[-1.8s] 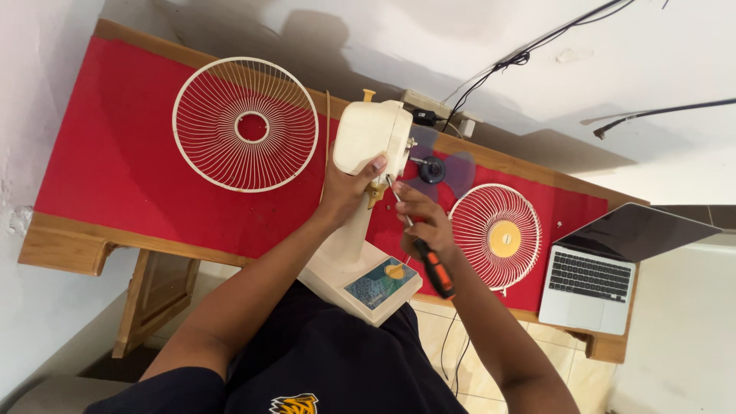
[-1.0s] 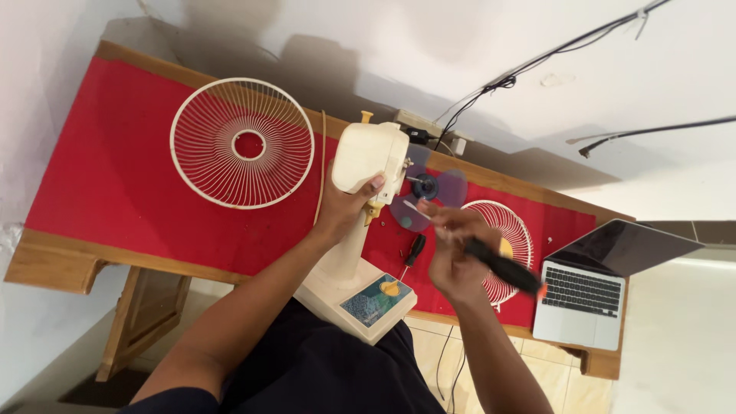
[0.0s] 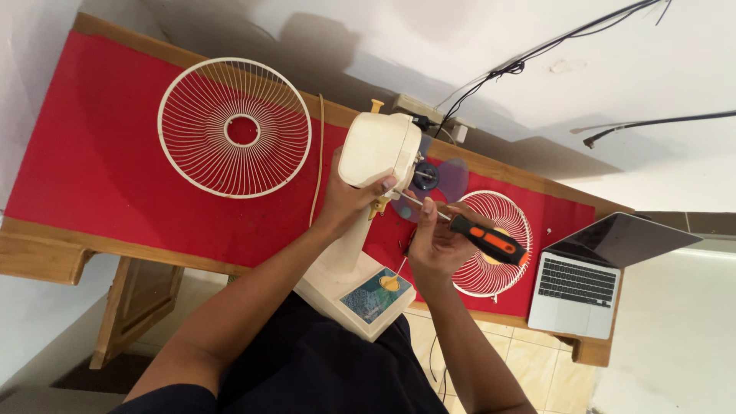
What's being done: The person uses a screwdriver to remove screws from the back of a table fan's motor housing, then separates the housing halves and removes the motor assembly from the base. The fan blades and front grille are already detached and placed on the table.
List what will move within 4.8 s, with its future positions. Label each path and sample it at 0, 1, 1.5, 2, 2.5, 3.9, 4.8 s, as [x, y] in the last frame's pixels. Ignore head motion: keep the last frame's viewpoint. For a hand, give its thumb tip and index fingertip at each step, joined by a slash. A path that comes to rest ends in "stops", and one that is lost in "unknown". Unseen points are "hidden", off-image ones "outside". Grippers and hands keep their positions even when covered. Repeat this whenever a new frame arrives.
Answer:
cream table fan body with motor and base: [353, 233] [353, 235] [350, 235] [354, 233] [350, 226] [377, 218] [316, 217]
cream rear motor cover: [370, 146] [369, 147] [364, 146] [366, 148] [362, 143] [345, 100] [311, 125]
orange and black screwdriver: [468, 229] [460, 236] [473, 157] [447, 140] [453, 139] [414, 99] [473, 192]
left hand: [393, 178]/[364, 146] [387, 175]/[365, 150] [384, 174]/[362, 150] [383, 175]/[367, 149] [377, 176]/[368, 147] [333, 167]/[302, 110] [229, 131]/[297, 130]
right hand: [427, 207]/[450, 203] [426, 211]/[443, 208] [412, 184]/[446, 161] [391, 171]/[422, 154] [389, 179]/[423, 152] [335, 162]/[402, 124] [442, 206]/[452, 212]

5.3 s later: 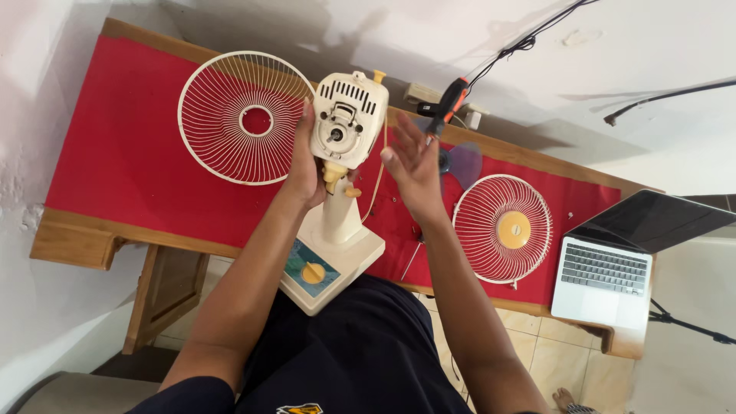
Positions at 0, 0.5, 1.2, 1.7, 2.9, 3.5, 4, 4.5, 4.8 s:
cream table fan body with motor and base: [337, 207] [346, 211] [351, 205] stops
cream rear motor cover: [366, 98] [387, 134] [396, 129] [402, 124] [407, 124] [411, 128] [453, 125] [459, 159] [446, 170]
orange and black screwdriver: [440, 118] [431, 105] [451, 104] [469, 100] [477, 96] [486, 99] [519, 90] [496, 132] [492, 141]
bolt with yellow wing knob: [352, 192] [346, 208] [351, 207] [353, 206] [357, 205] [359, 206] [359, 208] stops
left hand: [303, 102]/[355, 121] [311, 118]/[356, 119] [366, 170]/[346, 103] [368, 170]/[344, 102] [377, 169]/[360, 102] [375, 172]/[357, 103] [371, 173]/[349, 103] [349, 174]/[333, 105] [353, 180]/[337, 111]
right hand: [388, 150]/[418, 120] [367, 147]/[394, 112] [376, 157]/[417, 116] [386, 157]/[437, 128] [398, 156]/[445, 105] [413, 149]/[455, 111] [490, 141]/[471, 107] [502, 168]/[461, 148] [486, 178]/[430, 162]

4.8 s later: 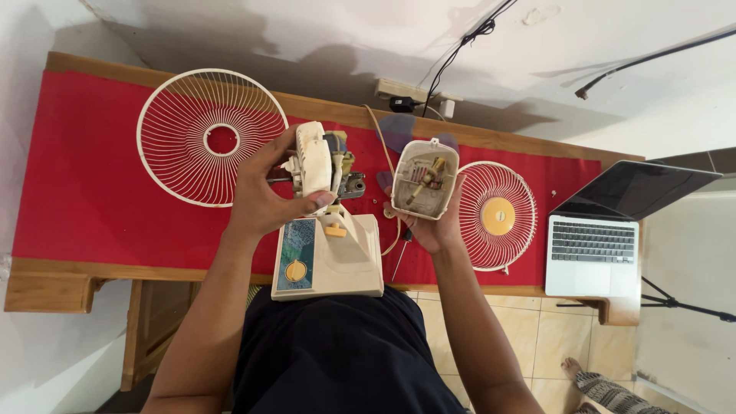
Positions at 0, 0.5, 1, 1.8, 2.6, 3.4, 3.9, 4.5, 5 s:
cream table fan body with motor and base: [333, 225] [323, 230] [311, 231] [309, 227] [315, 218] [314, 219] [333, 209] [328, 214] [328, 216]
cream rear motor cover: [424, 179] [430, 181] [335, 153] [350, 171] stops
orange and black screwdriver: [469, 142] [464, 159] [378, 131] [388, 139] [432, 223] [429, 230] stops
bolt with yellow wing knob: [335, 231] [325, 234] [317, 237] [312, 231] [317, 221] [321, 220] [350, 203] [343, 201] [341, 205]
left hand: [329, 199]/[306, 128] [313, 214]/[290, 134] [311, 234]/[280, 150] [305, 222]/[273, 141] [310, 212]/[278, 132] [312, 190]/[275, 119] [337, 162]/[332, 136] [338, 157]/[326, 138] [343, 160]/[328, 146]
right hand: [468, 178]/[410, 166] [467, 168]/[430, 161] [362, 128]/[343, 138] [375, 145]/[385, 166] [426, 234]/[437, 242] [297, 227]/[318, 206] [319, 211]/[321, 199] [346, 199]/[346, 223] [332, 210]/[340, 222]

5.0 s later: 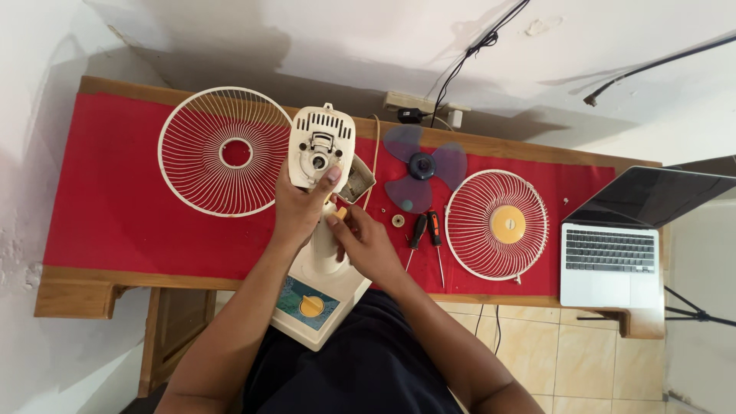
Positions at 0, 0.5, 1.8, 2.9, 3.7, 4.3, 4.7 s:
cream table fan body with motor and base: [325, 224] [330, 225] [331, 229] [345, 227] stops
bolt with yellow wing knob: [339, 214] [343, 217] [348, 217] [361, 217] [362, 214] [358, 213] [357, 222]
left hand: [339, 170]/[326, 157] [341, 170]/[330, 156] [351, 174]/[339, 152] [367, 180]/[345, 145] [356, 253]/[334, 181] [353, 245]/[332, 197] [349, 234]/[336, 189]
right hand: [330, 219]/[339, 230] [341, 227]/[347, 205] [357, 226]/[342, 220] [331, 244]/[349, 213] [358, 222]/[361, 207] [351, 221]/[356, 204] [344, 233]/[352, 216]

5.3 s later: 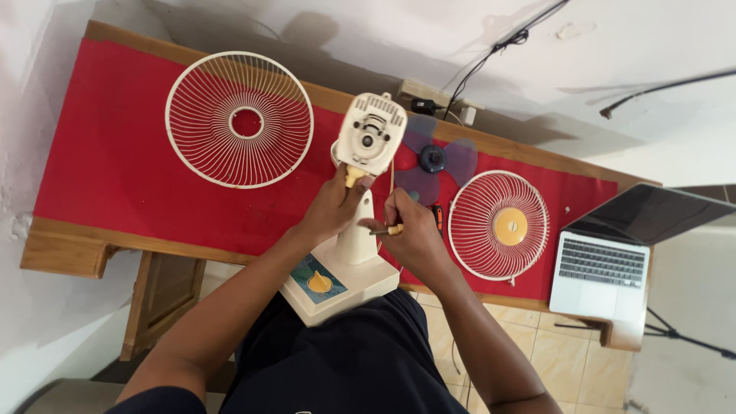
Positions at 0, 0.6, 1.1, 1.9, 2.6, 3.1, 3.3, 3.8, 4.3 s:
cream rear motor cover: [339, 153] [339, 153] [339, 153] [339, 153] [339, 153] [339, 153] [339, 153] [330, 110] [213, 154]
bolt with yellow wing knob: [389, 230] [454, 194] hidden hidden hidden hidden hidden hidden hidden
left hand: [369, 179]/[361, 159] [359, 173]/[348, 157] [371, 188]/[353, 162] [365, 226]/[365, 199] [354, 222]/[363, 188] [354, 227]/[348, 187] [321, 150]/[320, 128] [316, 140]/[317, 127] [207, 192]/[201, 179]
right hand: [362, 224]/[395, 218] [449, 193]/[459, 193] [436, 171]/[450, 158] [459, 188]/[438, 150] [442, 181]/[445, 162] [404, 171]/[417, 137] [405, 191]/[423, 151] [411, 227]/[433, 173] [404, 246]/[429, 183]

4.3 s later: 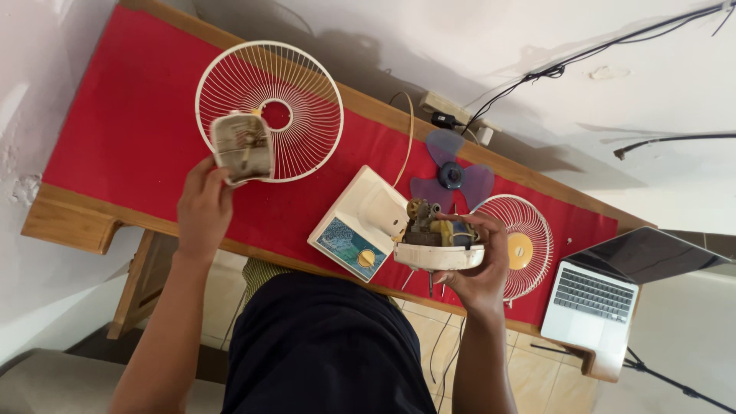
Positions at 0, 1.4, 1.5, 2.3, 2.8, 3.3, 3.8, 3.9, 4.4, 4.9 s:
cream table fan body with motor and base: [394, 228] [383, 229] [379, 225] [364, 223] stops
cream rear motor cover: [243, 146] [180, 173] stops
left hand: [228, 183]/[226, 170] [343, 271]/[330, 202] [367, 260]/[360, 202] [366, 248]/[370, 207] [338, 293]/[343, 282] [159, 187]/[155, 176] [174, 196]/[176, 184] [178, 195]/[179, 186] [182, 198]/[185, 185] [397, 279]/[356, 210]
right hand: [435, 278]/[466, 217] [359, 270]/[403, 207] [376, 256]/[409, 201] [414, 239]/[424, 227] [352, 289]/[359, 269] [347, 277]/[350, 266] [347, 277]/[352, 266] [348, 277]/[351, 266] [377, 266]/[386, 259] [400, 224]/[390, 186]

